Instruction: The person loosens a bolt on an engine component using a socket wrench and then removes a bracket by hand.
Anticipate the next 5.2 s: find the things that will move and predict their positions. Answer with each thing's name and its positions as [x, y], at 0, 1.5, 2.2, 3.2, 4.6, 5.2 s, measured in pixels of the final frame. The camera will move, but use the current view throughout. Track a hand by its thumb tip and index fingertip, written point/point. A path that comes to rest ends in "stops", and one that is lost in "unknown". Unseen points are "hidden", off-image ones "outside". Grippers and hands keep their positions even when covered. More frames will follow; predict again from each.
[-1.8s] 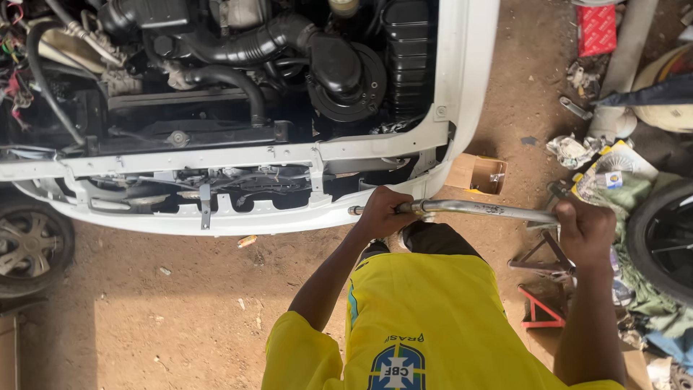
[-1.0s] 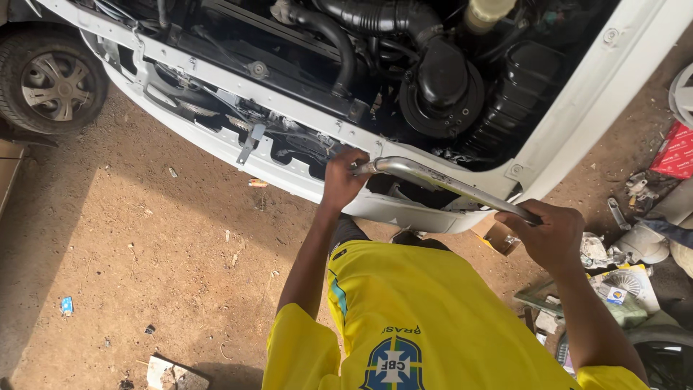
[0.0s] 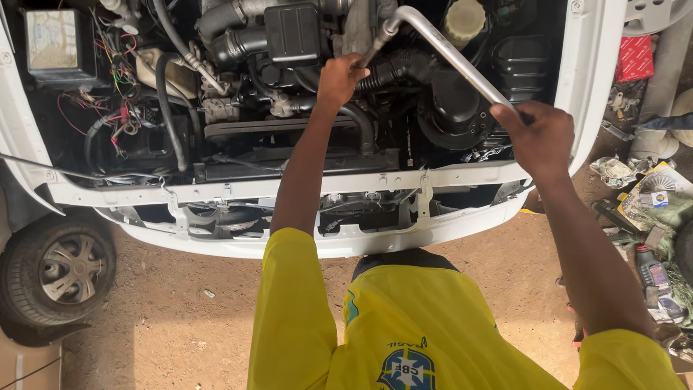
L-shaped silver socket wrench: [446, 51] outside outside [394, 148] [297, 81] [291, 88]
left hand: [369, 72]/[363, 61] [346, 25]/[339, 23] [347, 24]/[339, 20] [315, 150]/[314, 140] [274, 97]/[271, 95] [277, 99]/[273, 100]
right hand: [493, 108]/[508, 114] outside outside [435, 203]/[441, 197] [323, 101]/[331, 91] [316, 102]/[327, 95]

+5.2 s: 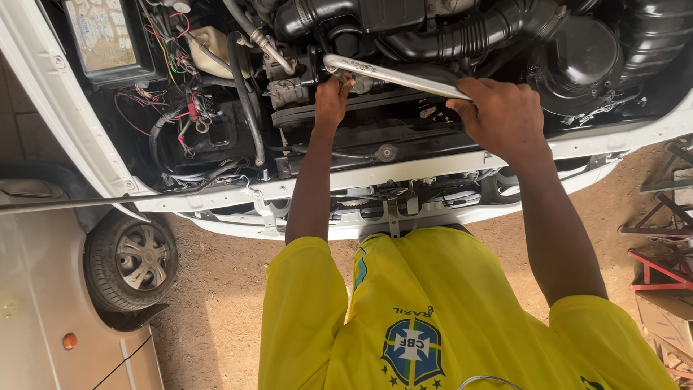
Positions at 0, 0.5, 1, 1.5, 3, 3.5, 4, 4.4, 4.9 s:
L-shaped silver socket wrench: [388, 75] [413, 42] [418, 42] [426, 57] [431, 48] [441, 45] [434, 56] [423, 71] [440, 85]
left hand: [354, 81]/[348, 81] [355, 76]/[349, 76] [356, 79]/[352, 79] [370, 58]/[362, 80] [383, 11]/[363, 32] outside/[372, 31] outside/[370, 32] [362, 2]/[362, 34] outside/[387, 13]
right hand: [448, 103]/[461, 92] [476, 59]/[503, 54] [488, 71]/[532, 80] [485, 86]/[530, 97] unknown

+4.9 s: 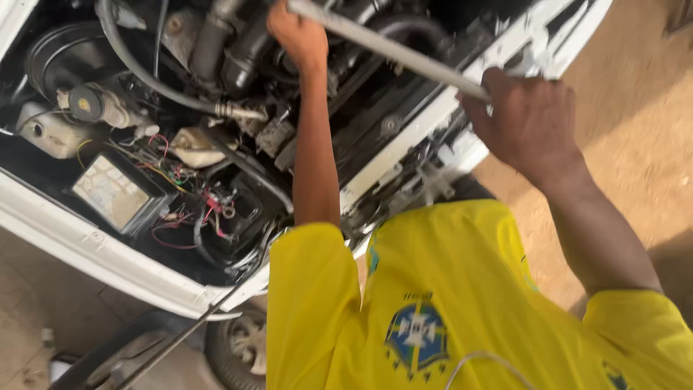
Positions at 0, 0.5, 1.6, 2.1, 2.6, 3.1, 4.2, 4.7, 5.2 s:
L-shaped silver socket wrench: [381, 46] [357, 37] [351, 78] [379, 38] [376, 43] [379, 55] [382, 54] [372, 87] [373, 73]
left hand: outside/[301, 15] [269, 7]/[292, 37] [273, 46]/[295, 66] [337, 40]/[339, 59] [319, 38]/[324, 63] [324, 44]/[331, 60] [328, 60]/[334, 78] stops
right hand: [465, 102]/[496, 107] [431, 49]/[472, 48] [433, 85]/[454, 87] [447, 44]/[485, 45] [453, 61]/[492, 64] [471, 65]/[488, 62] [459, 55]/[484, 51] [445, 92]/[470, 105] [458, 82]/[475, 91]

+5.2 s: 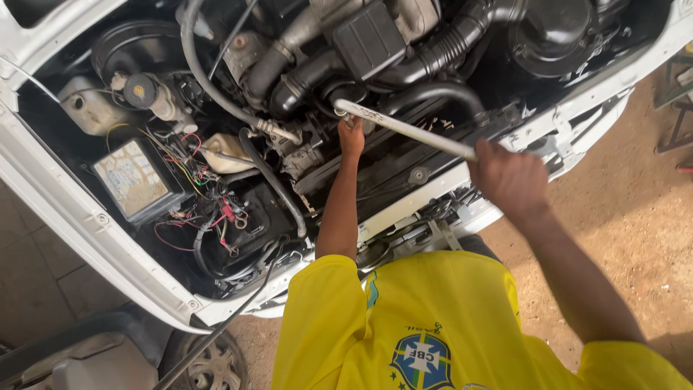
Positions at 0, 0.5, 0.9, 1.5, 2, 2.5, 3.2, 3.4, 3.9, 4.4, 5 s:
L-shaped silver socket wrench: [398, 127] [407, 93] [416, 86] [402, 74] [399, 132] [387, 151] [399, 140] [397, 144] [385, 146] [382, 158] [416, 120]
left hand: [360, 109]/[358, 124] [359, 108]/[363, 121] [361, 111]/[364, 114] [359, 105]/[355, 128] [354, 102]/[353, 127] [348, 104]/[349, 128] [374, 93]/[362, 109] [373, 95]/[358, 113] [369, 100]/[356, 118] [359, 99]/[353, 121] [368, 93]/[362, 115]
right hand: [475, 151]/[489, 162] [477, 72]/[506, 89] [493, 38]/[511, 51] [474, 29]/[501, 42] [470, 122]/[490, 138] [448, 163]/[476, 161] [451, 208]/[462, 209] [442, 213]/[449, 211] [423, 214]/[434, 215] [436, 208]/[446, 197] [481, 166]/[496, 174]

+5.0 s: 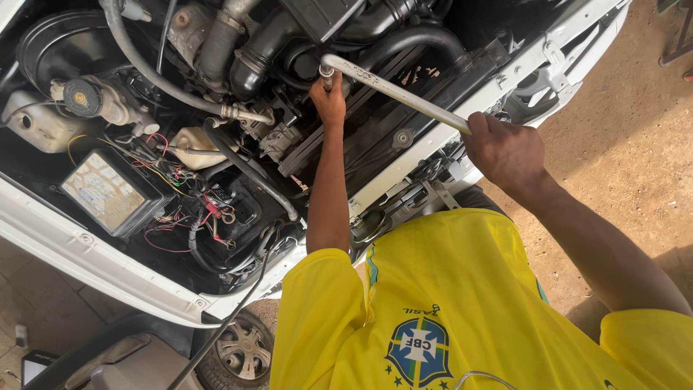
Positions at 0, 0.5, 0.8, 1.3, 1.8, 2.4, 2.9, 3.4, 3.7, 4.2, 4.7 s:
L-shaped silver socket wrench: [392, 90] [389, 90] [392, 93] [392, 96] [398, 88] [394, 71] [408, 43] [375, 53] [374, 111] [429, 50] [391, 58]
left hand: [338, 68]/[336, 93] [334, 59]/[333, 75] [343, 58]/[336, 81] [338, 62]/[333, 84] [341, 55]/[334, 79] [336, 47]/[330, 75] [368, 92]/[357, 111] [308, 91]/[321, 104] [306, 62]/[314, 86] [390, 94]/[382, 113] [313, 94]/[317, 101]
right hand: [467, 131]/[484, 138] [466, 128]/[481, 137] [468, 128]/[486, 136] [466, 129]/[483, 128] [477, 115]/[488, 113] [475, 82]/[480, 83] unknown

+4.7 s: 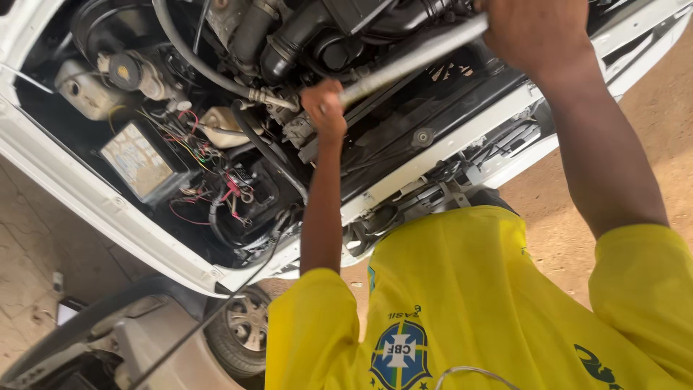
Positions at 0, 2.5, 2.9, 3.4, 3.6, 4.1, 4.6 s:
L-shaped silver socket wrench: [403, 66] [378, 74] [371, 142] [443, 84] [410, 45] [359, 109] [374, 135]
left hand: [323, 95]/[329, 100] [350, 84]/[346, 96] [360, 89]/[351, 101] [373, 94]/[367, 106] [365, 91]/[358, 102] [350, 81]/[342, 92] [361, 84]/[350, 98]
right hand: [498, 9]/[493, 6] [481, 45]/[496, 50] [436, 203]/[454, 203] unknown

